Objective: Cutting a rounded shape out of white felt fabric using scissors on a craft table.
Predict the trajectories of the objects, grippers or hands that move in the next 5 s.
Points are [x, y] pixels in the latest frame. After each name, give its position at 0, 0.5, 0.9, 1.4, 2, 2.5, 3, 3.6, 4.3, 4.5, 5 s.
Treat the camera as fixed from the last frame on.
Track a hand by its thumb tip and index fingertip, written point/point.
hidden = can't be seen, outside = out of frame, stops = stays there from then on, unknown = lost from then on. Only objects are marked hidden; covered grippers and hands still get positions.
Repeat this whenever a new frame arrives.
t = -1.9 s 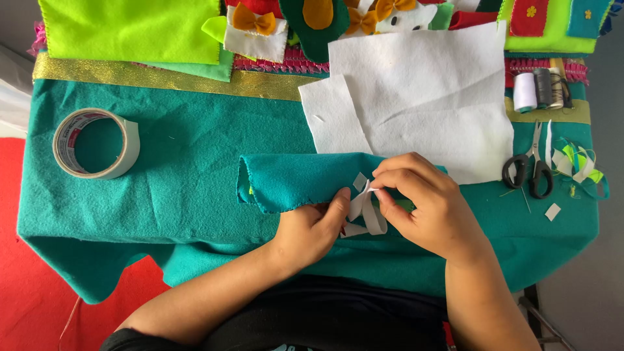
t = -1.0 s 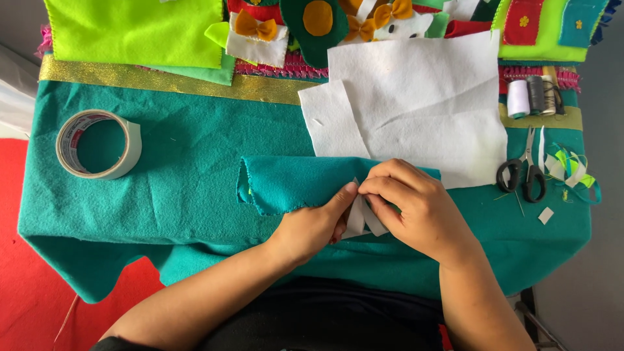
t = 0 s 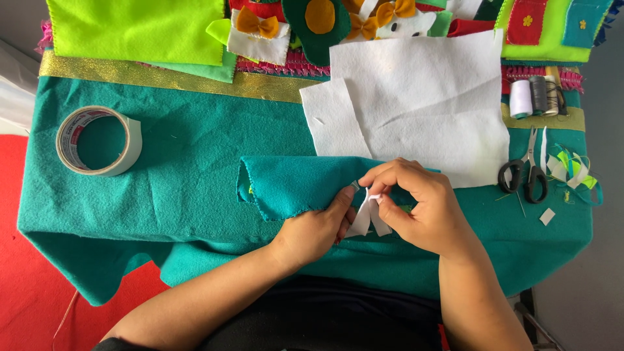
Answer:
right hand: [378, 193]/[374, 197] [388, 180]/[377, 183] [376, 193]/[368, 198] [379, 183]/[368, 186] [366, 187]/[360, 187] [361, 188]/[359, 187] [362, 182]/[361, 180] stops

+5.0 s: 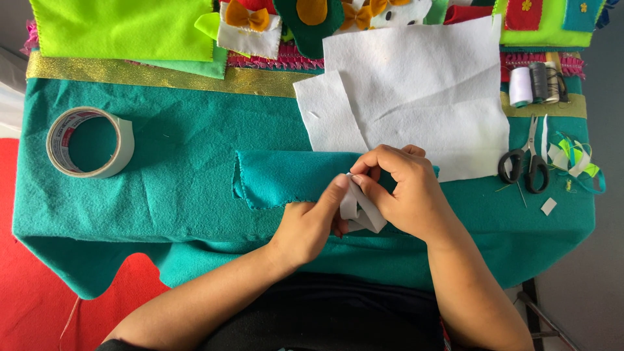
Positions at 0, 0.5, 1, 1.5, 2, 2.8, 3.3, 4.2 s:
teal felt panel with green shapes: [312, 174] [314, 176] [315, 176] [319, 171] [330, 179] [336, 164] [335, 164] [366, 144]
white ribbon loop: [360, 203] [362, 198] [362, 203] [362, 203] [371, 181] [354, 98] [352, 86] [426, 82]
left hand: [344, 181]/[350, 230] [350, 181]/[340, 230] [348, 185]/[341, 217] [335, 177]/[332, 204] [350, 246]/[360, 232] [359, 103]/[355, 94] [338, 136]/[359, 52] [347, 64]/outside
right hand: [359, 176]/[354, 176] [388, 173]/[365, 175] [386, 173]/[352, 175] [426, 188]/[396, 176] [398, 162]/[393, 167] [372, 139]/[380, 111] [358, 126]/[361, 113] [404, 117]/[404, 75]

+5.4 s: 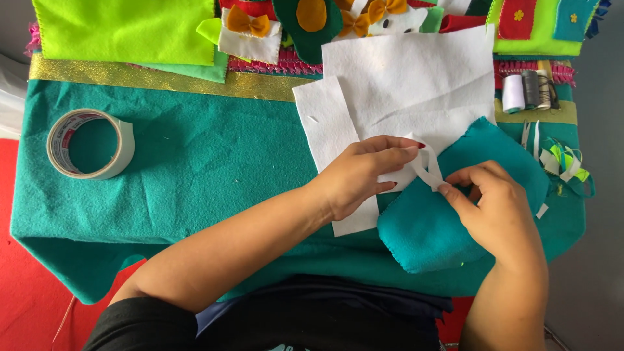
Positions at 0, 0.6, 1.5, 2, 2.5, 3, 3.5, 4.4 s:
teal felt panel with green shapes: [453, 207] [455, 200] [459, 184] [499, 244] [573, 273] [345, 171] [351, 170] [343, 167]
white ribbon loop: [426, 164] [441, 164] [426, 153] [534, 203] [457, 147] [369, 83] [371, 104] [356, 91]
left hand: [414, 152]/[419, 149] [422, 155]/[446, 138] [429, 175]/[422, 155] [447, 208]/[470, 195] [476, 297]/[476, 204] [356, 119]/[349, 104] [361, 118]/[358, 108] [371, 118]/[363, 57]
right hand: [443, 189]/[447, 183] [435, 182]/[446, 174] [457, 185]/[442, 182] [528, 219]/[529, 204] [549, 200]/[545, 167] [370, 120]/[365, 106] [370, 123]/[371, 114] [376, 112]/[382, 83]

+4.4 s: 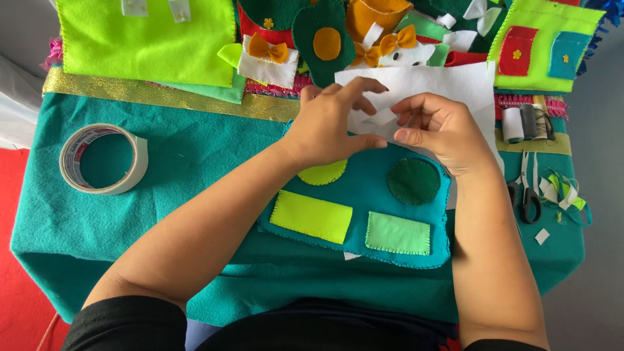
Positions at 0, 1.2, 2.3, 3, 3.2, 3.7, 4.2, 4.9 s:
teal felt panel with green shapes: [361, 193] [361, 193] [361, 193] [361, 193] [361, 193] [361, 193] [361, 197] [209, 90]
white ribbon loop: [380, 121] [376, 108] [376, 108] [376, 108] [376, 108] [376, 108] [374, 115] hidden
left hand: [384, 145]/[378, 89] [383, 188]/[403, 145] [383, 201]/[397, 143] [305, 68]/[358, 79] [332, 80]/[345, 89] [363, 151]/[348, 153] [291, 174]/[289, 140] [115, 113]/[102, 82]
right hand: [388, 139]/[394, 112] [426, 180]/[430, 161] [400, 187]/[403, 156] [413, 194]/[387, 149] [411, 172]/[406, 158] [413, 192]/[397, 146] [440, 193]/[443, 191] [322, 108]/[313, 85]

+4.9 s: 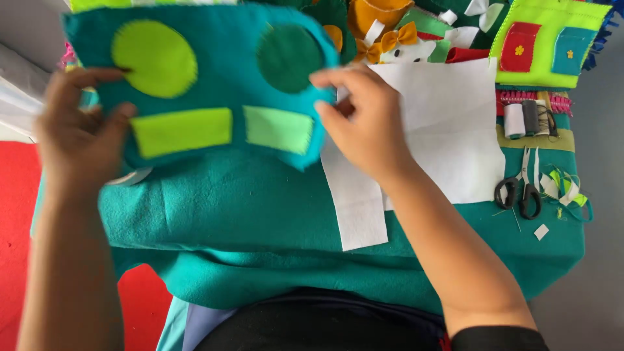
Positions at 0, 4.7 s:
teal felt panel with green shapes: [215, 86] [175, 61]
left hand: [128, 108]/[116, 78] [266, 214]/[260, 197]
right hand: [322, 103]/[313, 81] [358, 251]/[346, 234]

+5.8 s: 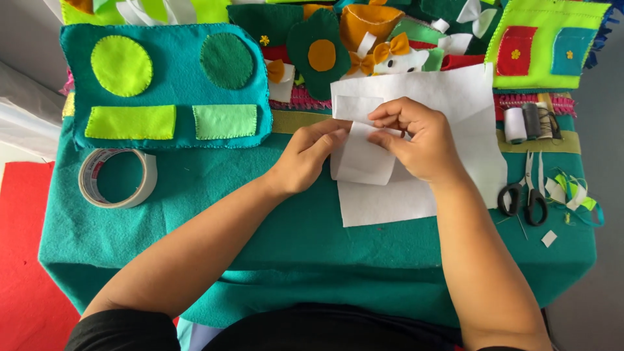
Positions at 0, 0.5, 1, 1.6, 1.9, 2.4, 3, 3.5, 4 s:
narrow white felt strip: [363, 151] [353, 133] [335, 110] [354, 118] [358, 124] [363, 140] [375, 136] [373, 132] [355, 105]
left hand: [346, 137]/[361, 129] [339, 136]/[338, 104] [319, 130]/[301, 59] [349, 149]/[339, 85] [352, 157]/[352, 99] [358, 157]/[355, 100] [342, 150]/[350, 153] [359, 153]/[358, 139] [342, 130]/[343, 121]
right hand: [370, 133]/[375, 115] [377, 128]/[383, 120] [378, 165]/[365, 167] [395, 129]/[385, 124] [402, 124]/[380, 120] [375, 133]/[376, 122] [393, 125]/[404, 130] [388, 112]/[395, 124] [390, 119]/[374, 138]

